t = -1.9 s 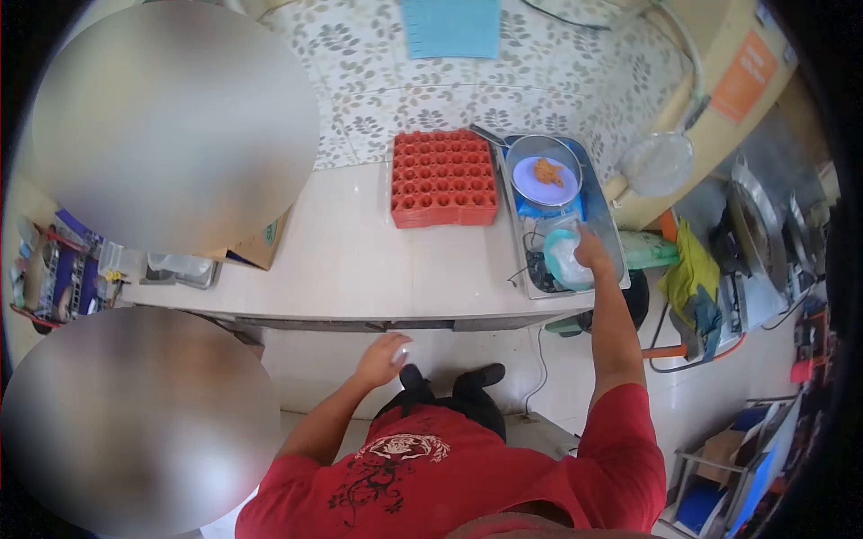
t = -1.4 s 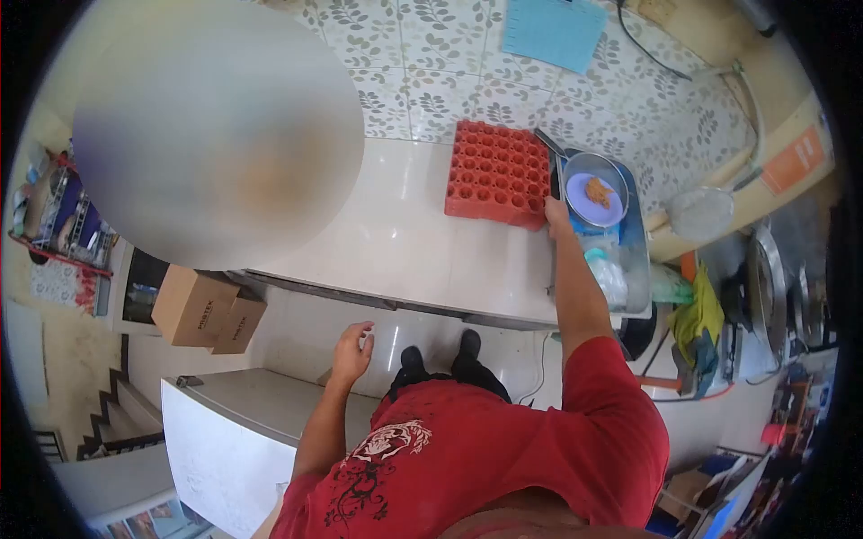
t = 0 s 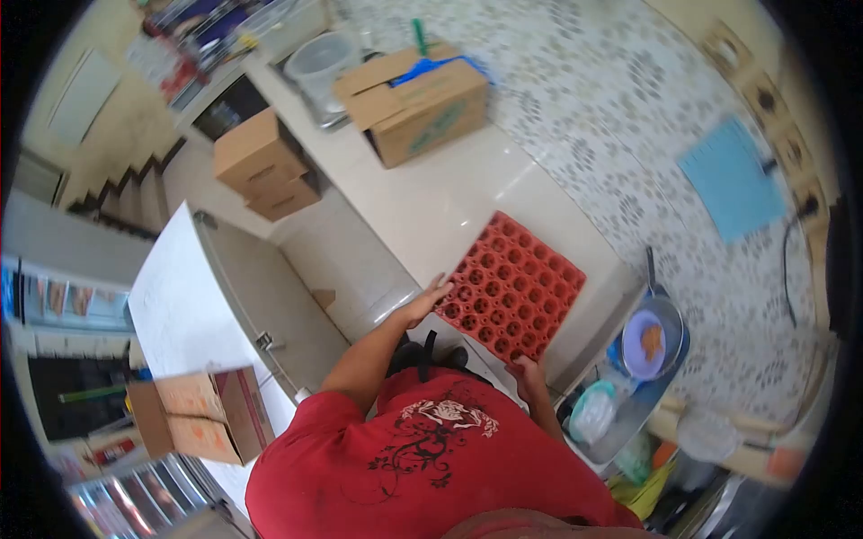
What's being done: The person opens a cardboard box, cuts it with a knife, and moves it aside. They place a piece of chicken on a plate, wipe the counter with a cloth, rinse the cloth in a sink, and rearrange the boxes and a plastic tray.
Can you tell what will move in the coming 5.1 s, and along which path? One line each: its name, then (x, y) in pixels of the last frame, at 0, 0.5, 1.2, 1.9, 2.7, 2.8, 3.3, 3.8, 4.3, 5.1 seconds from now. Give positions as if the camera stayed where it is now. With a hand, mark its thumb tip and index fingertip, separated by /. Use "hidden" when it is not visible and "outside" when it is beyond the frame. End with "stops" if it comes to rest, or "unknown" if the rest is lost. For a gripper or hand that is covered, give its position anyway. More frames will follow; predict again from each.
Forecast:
stack of red plastic egg trays: (510, 288) (481, 294) (295, 217) (188, 291) (160, 299) stops
dark teal cloth: (601, 533) (601, 533) (601, 533) (601, 533) (601, 533) (601, 533) (601, 533) (601, 533) (604, 530) (534, 472)
left hand: (452, 282)/(447, 276) (449, 283)/(447, 273) (233, 248)/(239, 236) (169, 314)/(176, 310) (335, 377)/(342, 384) (326, 399)/(330, 406) (457, 505)/(461, 512) (537, 496)/(546, 496) (374, 400)/(372, 390) (382, 286)/(393, 277)
right hand: (518, 360)/(530, 337) (522, 363)/(535, 337) (337, 263)/(340, 229) (190, 252)/(191, 254) (231, 284)/(237, 281) (245, 299)/(250, 295) (320, 436)/(324, 438) outside outside (551, 480)/(576, 468)

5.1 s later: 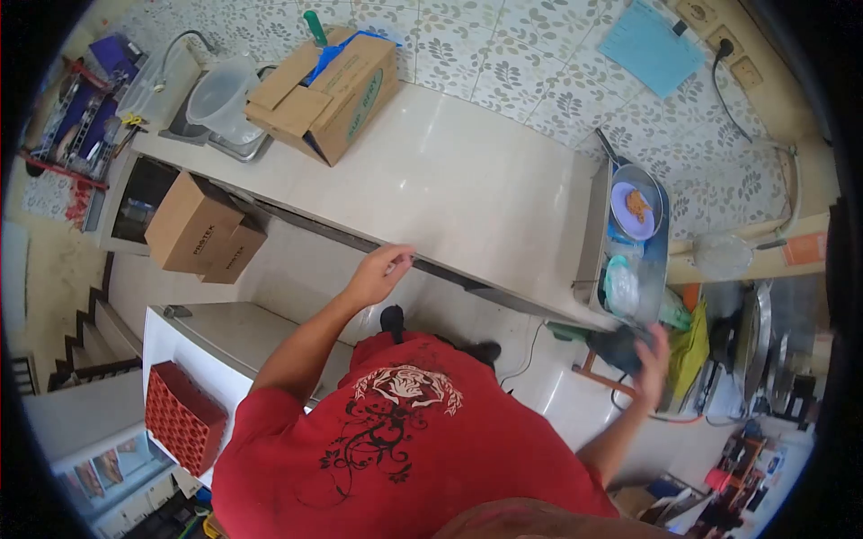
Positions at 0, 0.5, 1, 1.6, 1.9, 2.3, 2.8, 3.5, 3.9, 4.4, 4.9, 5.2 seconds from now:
dark teal cloth: (620, 349) (415, 226) (379, 181) (452, 127) (532, 232) (423, 203) (437, 156) (561, 237) (445, 206) (464, 121) (496, 245) (425, 210)
left hand: (407, 264)/(412, 251) (376, 222)/(380, 216) (354, 159)/(347, 134) (473, 127)/(467, 106) (535, 255)/(551, 238) (412, 225)/(438, 210) (458, 163)/(458, 137) (561, 263)/(574, 253) (428, 232)/(456, 206) (473, 126)/(457, 108) (479, 267)/(499, 245) (419, 232)/(428, 193)
right hand: (639, 346)/(650, 326) (453, 200)/(452, 204) (428, 157)/(433, 147) (486, 366)/(489, 363) (495, 365)/(501, 360) (412, 403)/(419, 400) (363, 410)/(364, 406) (457, 432)/(459, 427) (448, 418)/(453, 413) (433, 450)/(438, 446) (486, 424)/(488, 418) (442, 435)/(446, 431)

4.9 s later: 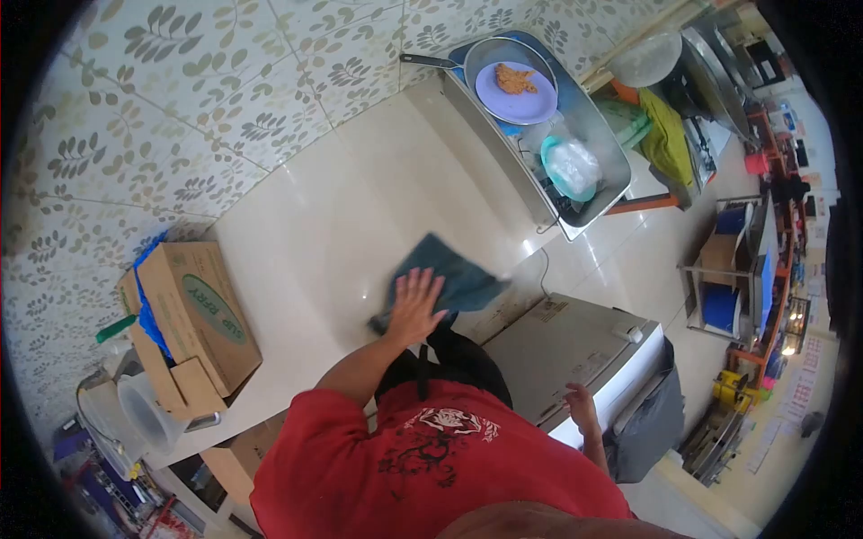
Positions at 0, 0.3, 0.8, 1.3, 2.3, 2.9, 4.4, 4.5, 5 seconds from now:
dark teal cloth: (437, 284) (355, 328) (390, 142) (445, 157) (340, 271) (397, 129) (369, 232) (290, 262) (506, 210)
left hand: (445, 312)/(439, 278) (373, 343)/(341, 310) (399, 119)/(368, 112) (472, 157)/(465, 134) (344, 265)/(324, 247) (418, 115)/(407, 97) (370, 242)/(349, 217) (294, 266)/(264, 254) (526, 225)/(513, 209)
right hand: (570, 395)/(568, 385) (548, 418)/(547, 409) (604, 393)/(602, 385) (613, 387)/(611, 378) (581, 211)/(581, 207) (585, 206)/(584, 202) stops

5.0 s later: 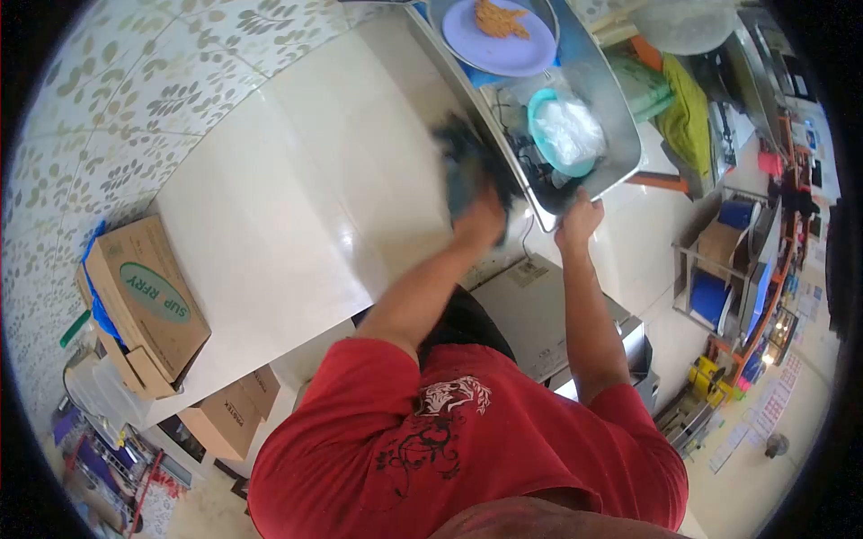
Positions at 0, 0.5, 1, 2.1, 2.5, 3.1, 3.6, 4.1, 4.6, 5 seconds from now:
dark teal cloth: (475, 175) (324, 277) (374, 142) (493, 236) (637, 160) (626, 157) (615, 192) (576, 103) (580, 103) (579, 121)
deep steel tray holding strainer, plate and bowl: (533, 88) (530, 84) (542, 94) (564, 99) (572, 96) (560, 106) (549, 104) (551, 107) (548, 104) (557, 97)
left hand: (498, 197)/(484, 174) (317, 300)/(330, 271) (389, 138)/(379, 106) (492, 198)/(482, 193) (515, 181)/(511, 180) (489, 187)/(487, 188) (477, 193)/(469, 195) (479, 187)/(474, 181) (471, 190)/(469, 191) (481, 187)/(478, 191)
right hand: (580, 189)/(581, 185) (579, 184)/(577, 183) (580, 187)/(570, 186) (504, 251)/(489, 233) (645, 168)/(647, 163) (631, 177)/(634, 156) (620, 188)/(620, 181) (580, 124)/(573, 97) (585, 119)/(581, 99) (578, 122)/(571, 110)

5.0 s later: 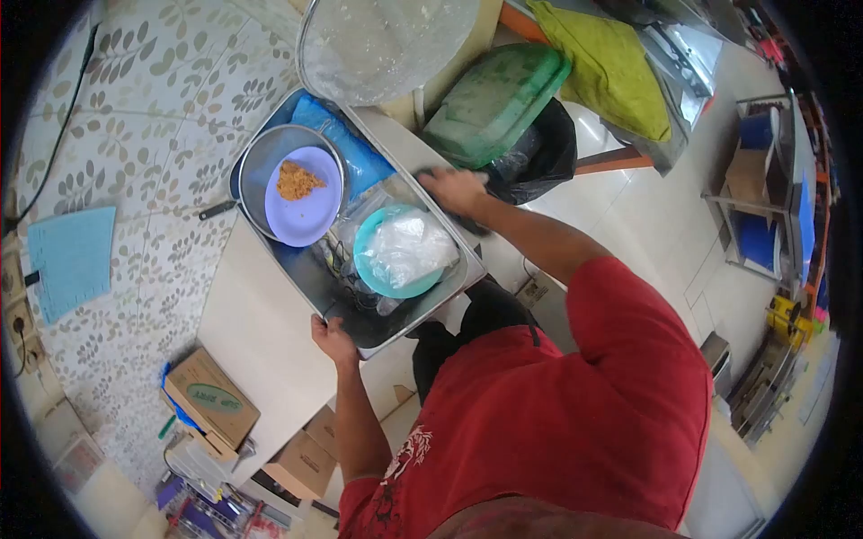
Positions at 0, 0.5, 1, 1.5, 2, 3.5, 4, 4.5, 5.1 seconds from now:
dark teal cloth: (438, 189) (451, 203) (379, 128) (357, 163) (336, 103) (302, 124) (590, 288) (349, 318) (346, 242)
deep steel tray holding strainer, plate and bowl: (355, 222) (352, 222) (351, 216) (327, 255) (289, 293) (261, 333) (263, 353) (269, 342) (264, 333)
left hand: (338, 317)/(331, 325) (337, 319)/(330, 327) (342, 319)/(339, 323) (352, 357)/(347, 361) (322, 378)/(320, 381) (300, 401)/(295, 394) (300, 401)/(294, 396) stops
right hand: (436, 191)/(426, 181) (455, 211)/(445, 201) (385, 144)/(370, 124) (377, 179)/(349, 175) (332, 111)/(332, 92) (314, 130)/(313, 121) (581, 261)/(588, 252) (368, 304)/(350, 283) (323, 265)/(319, 230)

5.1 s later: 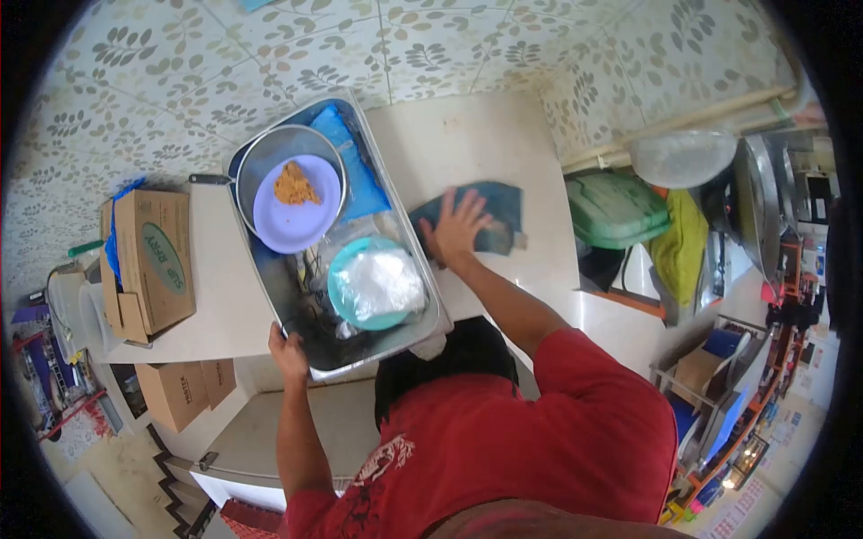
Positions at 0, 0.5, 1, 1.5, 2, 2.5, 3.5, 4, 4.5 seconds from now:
dark teal cloth: (472, 220) (476, 130) (523, 117) (608, 355) (464, 211) (569, 317) (475, 239) (477, 229) (531, 122)
left hand: (296, 338)/(293, 332) (295, 336)/(292, 330) (295, 335)/(292, 330) (297, 336)/(293, 329) (296, 333)/(292, 330) (295, 330)/(291, 325) (296, 325)/(292, 315) stops
right hand: (429, 221)/(456, 191) (449, 138)/(460, 112) (519, 130)/(524, 111) (610, 341)/(613, 336) (476, 251)/(476, 221) (555, 333)/(564, 316) (457, 284)/(448, 253) (462, 257)/(453, 224) (514, 134)/(522, 116)

